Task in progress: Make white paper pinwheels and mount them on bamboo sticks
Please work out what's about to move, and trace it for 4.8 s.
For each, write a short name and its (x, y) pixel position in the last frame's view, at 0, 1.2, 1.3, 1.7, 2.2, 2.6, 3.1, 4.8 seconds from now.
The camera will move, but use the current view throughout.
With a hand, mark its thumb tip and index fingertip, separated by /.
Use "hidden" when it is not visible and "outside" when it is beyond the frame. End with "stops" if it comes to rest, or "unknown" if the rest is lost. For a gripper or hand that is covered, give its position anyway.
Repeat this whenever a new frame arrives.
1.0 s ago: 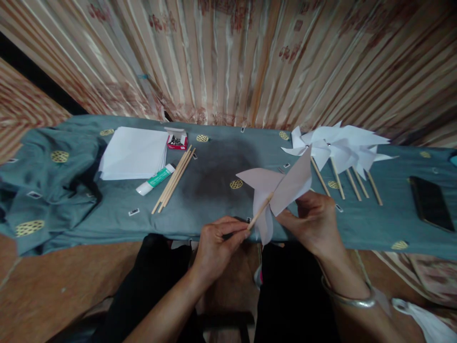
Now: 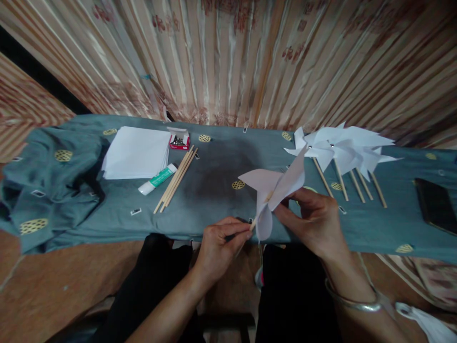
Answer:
white paper pinwheel: (273, 192) (254, 226) (252, 227) (245, 219) (241, 221) (241, 222) (240, 226) (269, 233)
bamboo stick: (261, 212) (246, 215) (245, 217) (239, 210) (222, 217) (223, 218) (224, 219) (237, 245)
left hand: (252, 231)/(258, 230) (253, 214)/(252, 212) (252, 213)/(252, 210) (246, 212)/(244, 210) (228, 216)/(224, 213) (229, 218)/(226, 214) (232, 217)/(233, 217) (244, 250)/(237, 248)
right hand: (272, 205)/(272, 208) (257, 184)/(250, 180) (257, 181)/(249, 177) (249, 184)/(238, 177) (253, 205)/(248, 187) (247, 223)/(240, 196) (248, 227)/(243, 194) (279, 242)/(282, 184)

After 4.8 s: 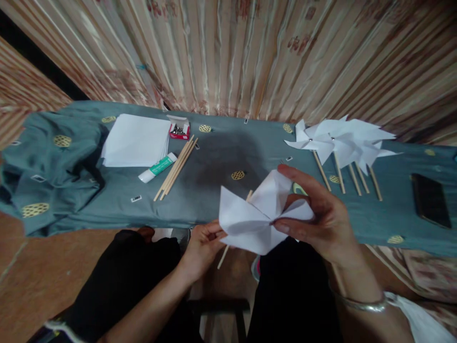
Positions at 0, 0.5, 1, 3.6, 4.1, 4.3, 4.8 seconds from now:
white paper pinwheel: (266, 217) (269, 220) hidden hidden hidden hidden (247, 195)
bamboo stick: (234, 231) (226, 215) (219, 200) (250, 210) (247, 214) (246, 213) (231, 238)
left hand: (241, 235)/(235, 233) (243, 241)/(243, 238) (225, 206)/(225, 206) (242, 215)/(245, 215) (241, 215)/(243, 218) (240, 216)/(242, 218) (242, 230)/(241, 230)
right hand: (275, 225)/(280, 172) (275, 229)/(301, 173) unknown

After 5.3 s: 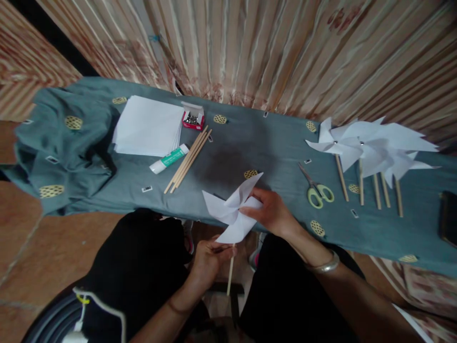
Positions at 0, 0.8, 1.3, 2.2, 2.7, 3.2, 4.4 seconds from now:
left hand: (244, 254)/(236, 252) (243, 249)/(241, 243) (243, 248)/(240, 246) (243, 247)/(241, 245) (245, 244)/(245, 252) (245, 243)/(246, 250) (246, 251)/(247, 246)
right hand: (242, 209)/(238, 202) (240, 207)/(240, 202) (239, 207)/(236, 201) (238, 206)/(240, 202) (238, 206)/(240, 201) (238, 205)/(240, 201) (239, 198)/(243, 194)

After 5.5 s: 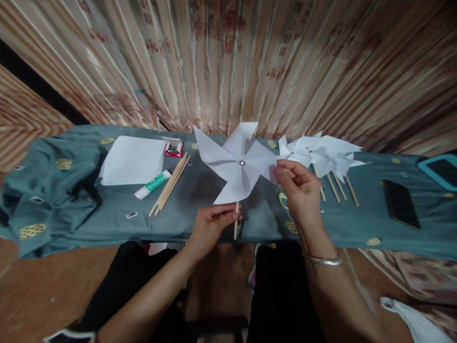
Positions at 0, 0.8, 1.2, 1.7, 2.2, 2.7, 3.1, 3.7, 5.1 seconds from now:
white paper pinwheel: (241, 163) (234, 156) (231, 155) (240, 161) (236, 158) (235, 159) (248, 167) (253, 166) (248, 163)
bamboo stick: (237, 207) (236, 193) (233, 194) (238, 199) (236, 196) (235, 198) (242, 208) (243, 211) (240, 204)
left hand: (244, 215)/(241, 207) (238, 202)/(238, 195) (239, 200)/(237, 196) (244, 206)/(241, 200) (241, 205)/(241, 199) (239, 206)/(239, 202) (246, 214)/(247, 214) (247, 215)/(248, 214) (245, 212)/(244, 205)
right hand: (274, 168)/(274, 166) (245, 183)/(248, 190) (237, 197)/(237, 204) (267, 173)/(271, 163) (250, 185)/(253, 177) (269, 175)/(267, 176) (280, 168)/(284, 164) (287, 164)/(285, 162) (270, 172)/(274, 164)

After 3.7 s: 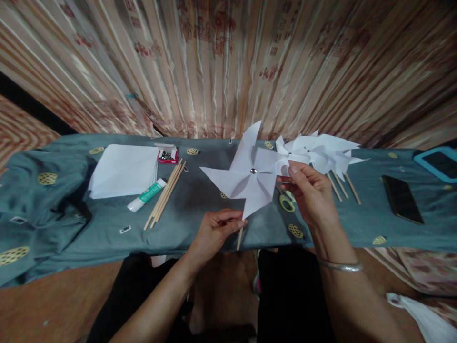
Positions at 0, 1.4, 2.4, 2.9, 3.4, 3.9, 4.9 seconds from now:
white paper pinwheel: (253, 171) (247, 169) (248, 165) (291, 141) (290, 150) (290, 156) (290, 157)
bamboo stick: (244, 218) (241, 212) (249, 211) (303, 179) (301, 182) (300, 185) (300, 188)
green and white glue tube: (146, 194) (146, 194) (146, 194) (146, 194) (146, 194) (146, 194) (135, 202)
left hand: (249, 223)/(249, 221) (246, 220)/(245, 212) (256, 216)/(253, 209) (253, 219)/(249, 207) (249, 221)/(247, 210) (244, 226)/(244, 215) (260, 269)/(271, 268)
right hand: (288, 167)/(285, 165) (271, 176)/(274, 167) (243, 199)/(245, 196) (288, 160)/(299, 163) unknown

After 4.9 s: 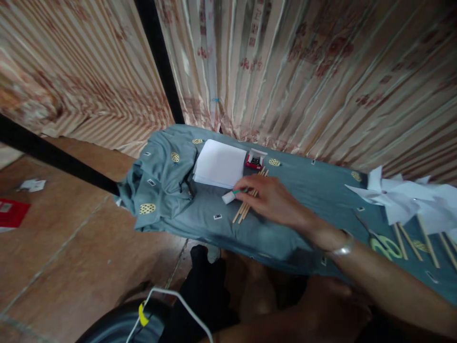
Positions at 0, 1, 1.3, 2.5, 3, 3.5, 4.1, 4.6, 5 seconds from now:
square white paper sheet: (220, 164) (218, 163) (218, 165) (327, 207) (337, 212) (339, 231) (316, 224) (309, 218) (305, 216)
left hand: (369, 312)/(384, 317) (370, 317)/(391, 318) (364, 318)/(378, 320) (309, 214)/(312, 218) (325, 220)/(305, 208) (310, 233)/(307, 195) (299, 237)/(298, 222) (304, 247)/(317, 233) (310, 260)/(310, 231)
right hand: (237, 197)/(232, 194) (226, 183)/(223, 171) (226, 172)/(225, 171) unknown

